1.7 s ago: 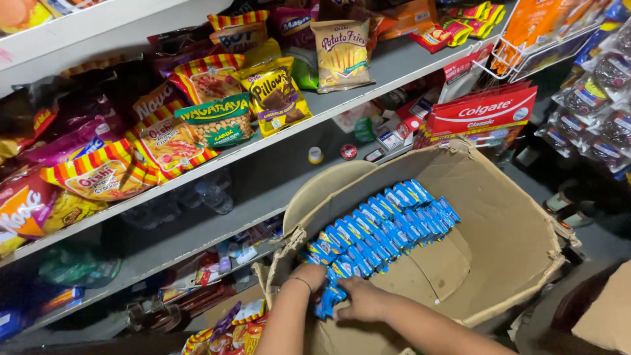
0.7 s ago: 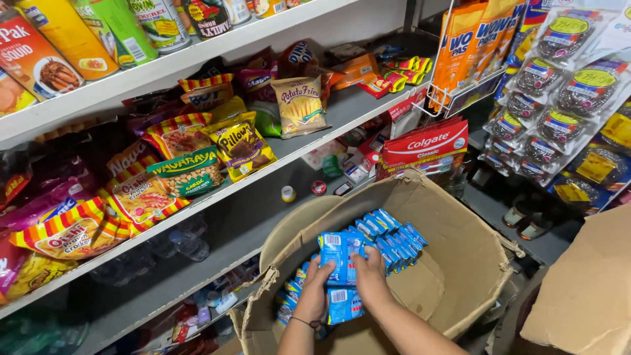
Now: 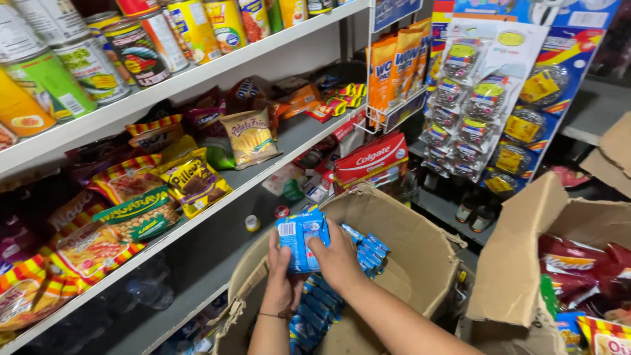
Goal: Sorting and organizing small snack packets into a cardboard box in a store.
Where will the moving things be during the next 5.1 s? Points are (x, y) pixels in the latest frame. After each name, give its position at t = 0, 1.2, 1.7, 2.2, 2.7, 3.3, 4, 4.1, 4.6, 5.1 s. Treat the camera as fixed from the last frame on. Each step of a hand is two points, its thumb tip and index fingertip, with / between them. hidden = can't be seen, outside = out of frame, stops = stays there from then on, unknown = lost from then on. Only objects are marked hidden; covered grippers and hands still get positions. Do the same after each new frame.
bunch of blue snack packets: (302, 240) (597, 284) (592, 280) (583, 300) stops
bunch of blue snack packets: hidden hidden hidden hidden (300, 333) (298, 342) (298, 301) (306, 287) (310, 290) (322, 202)
left hand: (277, 246)/(282, 228) (577, 306)/(552, 290) (584, 302)/(535, 260) (620, 197)/(617, 132) (283, 285)/(282, 268) (281, 336)/(282, 335) (292, 299)/(293, 292) (307, 316)/(309, 306) (291, 278)/(303, 277) (321, 215)/(316, 194)
right hand: (310, 238)/(313, 225) (601, 307)/(606, 286) (587, 310)/(598, 279) outside (284, 262)/(285, 268) outside (306, 287)/(300, 285) (311, 264)/(304, 266) (319, 281)/(322, 281) (334, 201)/(336, 188)

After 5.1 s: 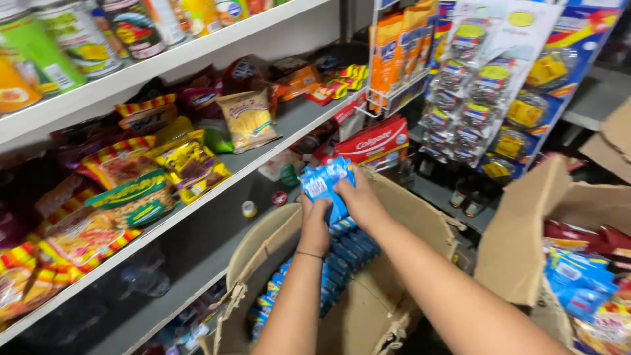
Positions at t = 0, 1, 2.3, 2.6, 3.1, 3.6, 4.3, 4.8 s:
bunch of blue snack packets: (328, 185) (578, 303) (563, 301) stops
bunch of blue snack packet strips: hidden hidden hidden (304, 327) (299, 331) (298, 291) (305, 291) (304, 267)
left hand: (325, 200)/(320, 178) (570, 301)/(552, 277) (544, 182)/(544, 133) (319, 253)/(319, 226) (282, 350)/(284, 342) (297, 298)/(288, 275) (288, 277)/(302, 274) (299, 302)/(299, 277)
right hand: (339, 185)/(341, 172) (614, 319)/(611, 302) (538, 131)/(536, 124) (317, 227)/(318, 218) outside/(318, 349) (299, 303)/(297, 293) (303, 272)/(317, 270) (303, 241)/(299, 246)

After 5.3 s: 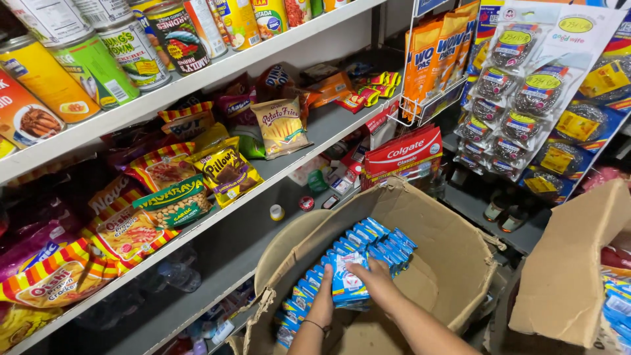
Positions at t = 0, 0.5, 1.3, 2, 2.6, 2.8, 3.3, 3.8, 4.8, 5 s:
bunch of blue snack packet strips: (348, 278) (351, 266) (354, 275) (349, 270) (354, 238) (353, 259) (349, 273) (350, 256) (361, 233) (410, 202)
left hand: (326, 267)/(343, 265) (318, 265)/(330, 251) (332, 276)/(333, 266) (327, 260)/(335, 245) (333, 283)/(339, 277) (315, 260)/(339, 254) (313, 256)/(324, 243) (306, 277)/(331, 267) (323, 232)/(347, 222) (362, 201)/(383, 183)
right hand: (352, 264)/(354, 262) (351, 249)/(343, 246) (364, 264)/(348, 265) (349, 253)/(351, 230) (380, 210)/(351, 213) (360, 238)/(346, 235) (358, 256)/(343, 253) (368, 227)/(345, 235) (366, 215)/(350, 214) (411, 188)/(387, 181)

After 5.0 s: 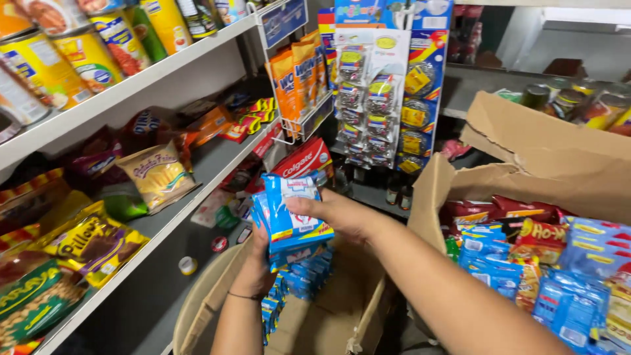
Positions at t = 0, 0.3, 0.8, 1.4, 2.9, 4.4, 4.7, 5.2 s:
bunch of blue snack packet strips: (293, 219) (441, 202) (536, 213) (517, 252) (519, 232) hidden hidden hidden
bunch of blue snack packet strips: hidden hidden hidden hidden (331, 249) (284, 275) (279, 268) (280, 246)
left hand: (259, 229)/(282, 204) (417, 207)/(395, 148) (509, 156)/(528, 176) (498, 218)/(487, 212) (507, 201)/(499, 194) (272, 286)/(265, 275) (274, 272)/(268, 265) (277, 275)/(281, 269)
right hand: (296, 204)/(280, 202) (475, 199)/(438, 166) (558, 223)/(553, 187) (521, 277)/(519, 233) (566, 186)/(557, 197) (287, 270)/(289, 270) (281, 252)/(286, 248) (273, 215)/(269, 219)

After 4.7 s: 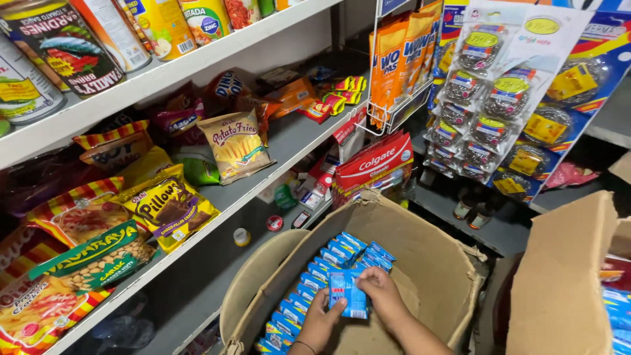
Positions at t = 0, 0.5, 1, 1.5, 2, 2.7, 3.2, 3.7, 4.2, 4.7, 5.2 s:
bunch of blue snack packet strips: (349, 293) (360, 273) (364, 293) (371, 268) (362, 280) (368, 280) (359, 297) (365, 274) (361, 265) (359, 274) (349, 266)
left hand: (347, 302)/(338, 288) (350, 305)/(353, 296) (347, 288)/(347, 274) (333, 276)/(334, 274) (331, 281)/(352, 273) (329, 264)/(354, 263) (326, 270)/(355, 270) (327, 291)/(342, 273) (326, 283)/(333, 274) (334, 302)/(342, 274) (329, 289)/(317, 267)
right hand: (359, 280)/(365, 275) (374, 248)/(364, 248) (364, 280)/(370, 264) (382, 256)/(370, 255) (368, 277)/(382, 249) (384, 272)/(363, 271) (369, 300)/(358, 273) (384, 266)/(362, 259) (387, 258)/(357, 254) (374, 269)/(365, 249) (374, 256)/(349, 253)

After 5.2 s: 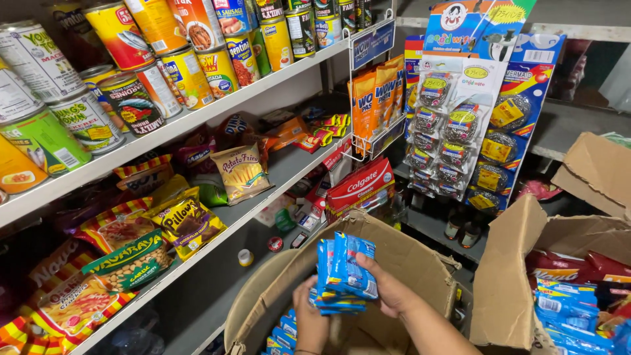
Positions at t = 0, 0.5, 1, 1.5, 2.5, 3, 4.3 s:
bunch of blue snack packet strips: (345, 273) (402, 210) outside outside outside outside hidden
left hand: (328, 298)/(317, 277) (355, 196)/(382, 190) outside outside outside outside (257, 341)/(260, 332)
right hand: (363, 255)/(343, 258) (429, 208)/(407, 188) outside outside outside outside (293, 340)/(294, 340)

